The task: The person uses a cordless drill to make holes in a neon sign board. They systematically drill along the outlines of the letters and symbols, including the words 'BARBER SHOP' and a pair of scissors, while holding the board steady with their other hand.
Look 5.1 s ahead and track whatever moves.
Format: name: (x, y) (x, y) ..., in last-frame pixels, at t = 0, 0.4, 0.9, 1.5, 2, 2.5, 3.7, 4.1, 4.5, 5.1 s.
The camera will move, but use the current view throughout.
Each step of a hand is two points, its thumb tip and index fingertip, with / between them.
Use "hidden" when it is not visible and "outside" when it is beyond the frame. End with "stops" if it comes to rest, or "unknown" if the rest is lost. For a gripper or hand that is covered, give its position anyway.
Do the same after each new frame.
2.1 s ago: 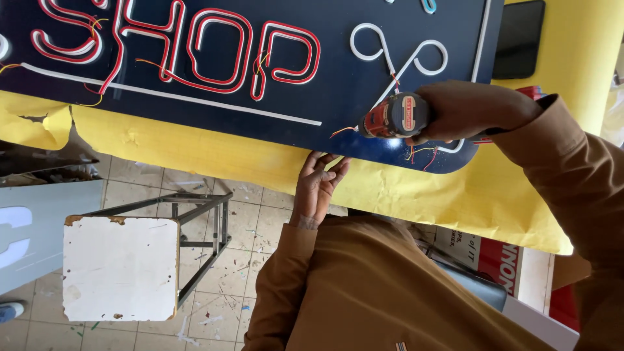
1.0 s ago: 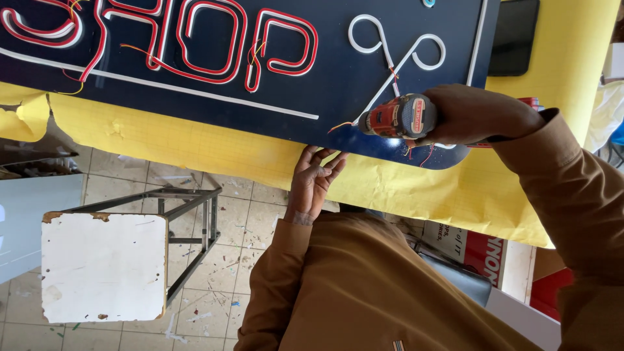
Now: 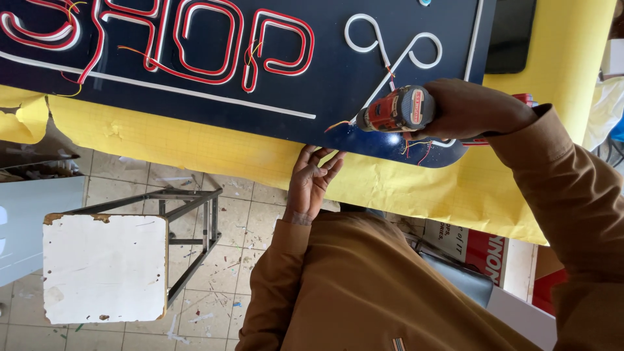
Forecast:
red cordless drill: (400, 110) (400, 111) (397, 114) (397, 109) (392, 113) (450, 111) (476, 174) (449, 144) (379, 149) (406, 189)
thin metal drill bit: hidden hidden hidden hidden hidden (372, 115) (362, 113) (353, 115) (295, 155) (318, 158)
left hand: (324, 170)/(323, 145) (322, 170)/(320, 147) (324, 169)/(319, 149) (323, 170)/(317, 150) (323, 169)/(317, 151) (323, 168)/(318, 156) (349, 118)/(351, 117) (347, 131)/(348, 120) (269, 164)/(284, 153) (294, 151)/(310, 153)
right hand: (410, 140)/(414, 122) (405, 143)/(417, 127) (403, 144)/(405, 127) (403, 141)/(405, 117) (397, 144)/(407, 126) (463, 139)/(438, 113) (452, 198)/(448, 172) (424, 169)/(402, 157) (369, 187)/(340, 176) (379, 221)/(352, 200)

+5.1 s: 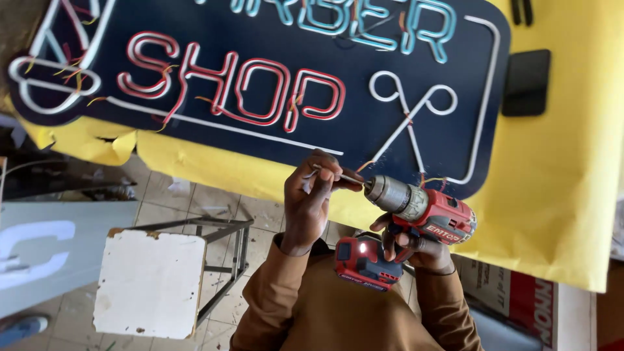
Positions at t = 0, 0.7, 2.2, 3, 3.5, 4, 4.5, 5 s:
red cordless drill: (427, 214) (457, 220) (416, 253) (362, 252) (355, 243) (352, 246) (372, 235) (355, 242)
thin metal drill bit: (345, 177) (389, 194) hidden (295, 171) (291, 166) (301, 162) (325, 175) (297, 181)
left hand: (326, 170)/(339, 174) (370, 189)/(379, 191) (333, 165)/(365, 183) (344, 190)/(331, 175) (335, 182)/(323, 186) (341, 185)/(327, 183) (330, 217)/(317, 161) (341, 222)/(336, 211)
right hand: (401, 244)/(376, 224) (433, 250)/(401, 228) (402, 226)/(397, 206) (360, 244)/(364, 210) (354, 225)/(352, 202) (353, 218)/(365, 225) (368, 237)/(373, 212) (349, 252)/(350, 224)

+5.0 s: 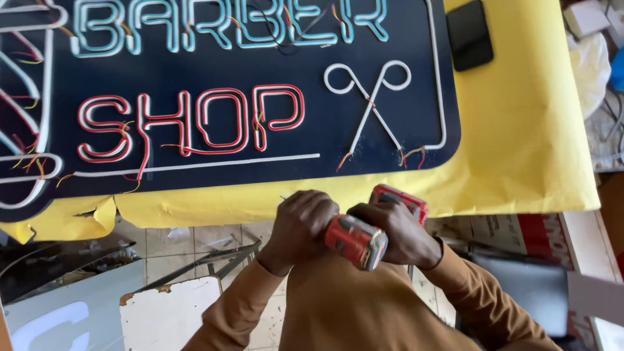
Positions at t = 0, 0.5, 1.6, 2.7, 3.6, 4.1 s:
red cordless drill: (357, 237) (353, 247) (502, 113) (455, 96) (423, 85) (411, 83)
thin metal drill bit: (284, 198) hidden (434, 83) (401, 73) (374, 78) (368, 80)
left hand: (338, 222)/(330, 213) (333, 246)/(331, 232) (374, 100)/(374, 97) (366, 91)/(364, 95) (360, 79)/(367, 90) (357, 80)/(369, 90)
right hand: (354, 248)/(346, 222) (356, 240)/(348, 222) (475, 138)/(482, 132) (439, 119)/(444, 107) (415, 105)/(414, 87) (408, 103)/(404, 82)

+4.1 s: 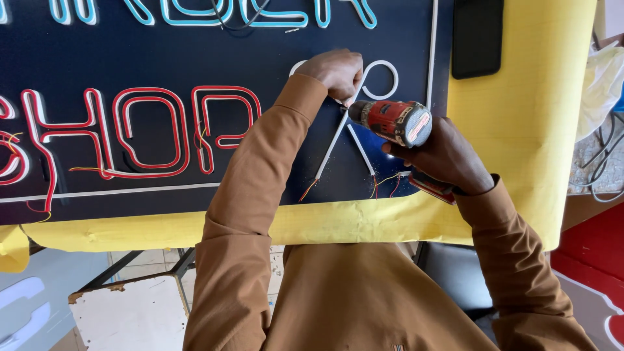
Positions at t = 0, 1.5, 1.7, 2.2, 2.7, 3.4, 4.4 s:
red cordless drill: (395, 122) (381, 104) (381, 101) (375, 103) (372, 99) (370, 102) (370, 93)
left hand: (333, 89)/(346, 105) (334, 215)/(334, 215) (335, 218)/(336, 213) (331, 202)/(327, 199) (338, 211)/(334, 195) (342, 220)/(336, 194) (337, 218)/(334, 193)
right hand: (387, 149)/(387, 116) (397, 135)/(408, 135) (398, 134)/(394, 130) (387, 136)/(390, 131) (386, 134)/(397, 128) (389, 135)/(401, 128) (393, 128)/(405, 119)

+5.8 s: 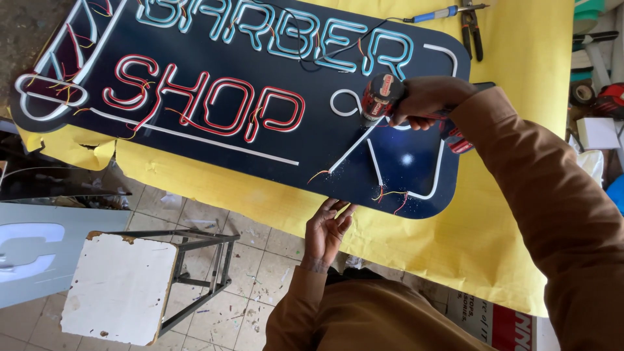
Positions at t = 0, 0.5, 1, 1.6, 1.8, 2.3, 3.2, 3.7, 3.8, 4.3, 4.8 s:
red cordless drill: (382, 96) (380, 97) (382, 97) (425, 111) (448, 178) (424, 220) (291, 185) (292, 166) (292, 163) (306, 140) (293, 141)
thin metal drill bit: hidden hidden hidden (367, 116) (371, 160) (358, 181) (262, 138) (260, 128) (259, 128) (258, 121) (257, 119)
left hand: (334, 214)/(340, 195) (335, 215)/(340, 196) (335, 214)/(341, 197) (334, 212)/(338, 206) (317, 206)/(307, 224) (285, 200)/(284, 197) (258, 129)/(251, 107) (243, 125)/(246, 125) (247, 131)/(246, 126) (249, 137)/(246, 122) (242, 123)/(240, 120)
right hand: (396, 124)/(408, 126) (393, 126)/(405, 126) (394, 127)/(407, 127) (418, 143)/(412, 128) (452, 210)/(425, 175) (410, 235)/(405, 223) (272, 194)/(281, 185) (263, 195)/(276, 175) (268, 189)/(281, 170) (295, 151)/(295, 144) (274, 151)/(282, 150)

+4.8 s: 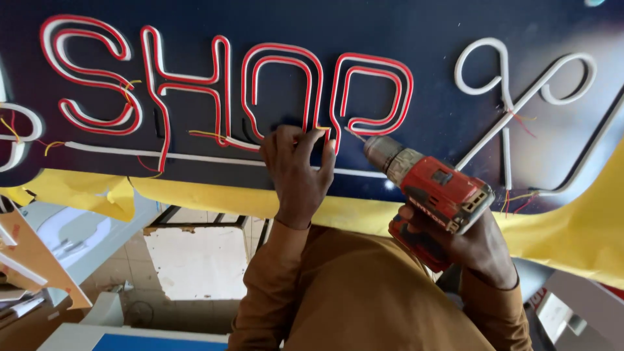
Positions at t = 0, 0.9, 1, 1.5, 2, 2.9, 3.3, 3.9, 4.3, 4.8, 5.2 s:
red cordless drill: (439, 190) (435, 155) (446, 148) (423, 161) (412, 164) (380, 156) (365, 165) (362, 162) (365, 172) (361, 157) (357, 142)
thin metal drill bit: (356, 136) (348, 118) (350, 105) (344, 134) (341, 132) hidden hidden hidden hidden hidden hidden
left hand: (328, 139)/(322, 133) (320, 142)/(332, 135) (323, 143)/(332, 135) (321, 148)/(332, 136) (322, 149)/(331, 135) (282, 201)/(276, 195) (274, 214)/(255, 193) (329, 208)/(326, 203) (321, 217)/(322, 202) (325, 204)/(324, 190) (329, 203)/(327, 196)
right hand: (413, 217)/(415, 198) (414, 189)/(403, 175) (440, 191)/(424, 142) (418, 195)/(446, 179) (439, 186)/(436, 175) (416, 178)/(419, 172) (377, 196)/(407, 168) (376, 200)/(391, 187) (376, 207)/(397, 201) (382, 193)/(395, 191) (389, 178)/(400, 176)

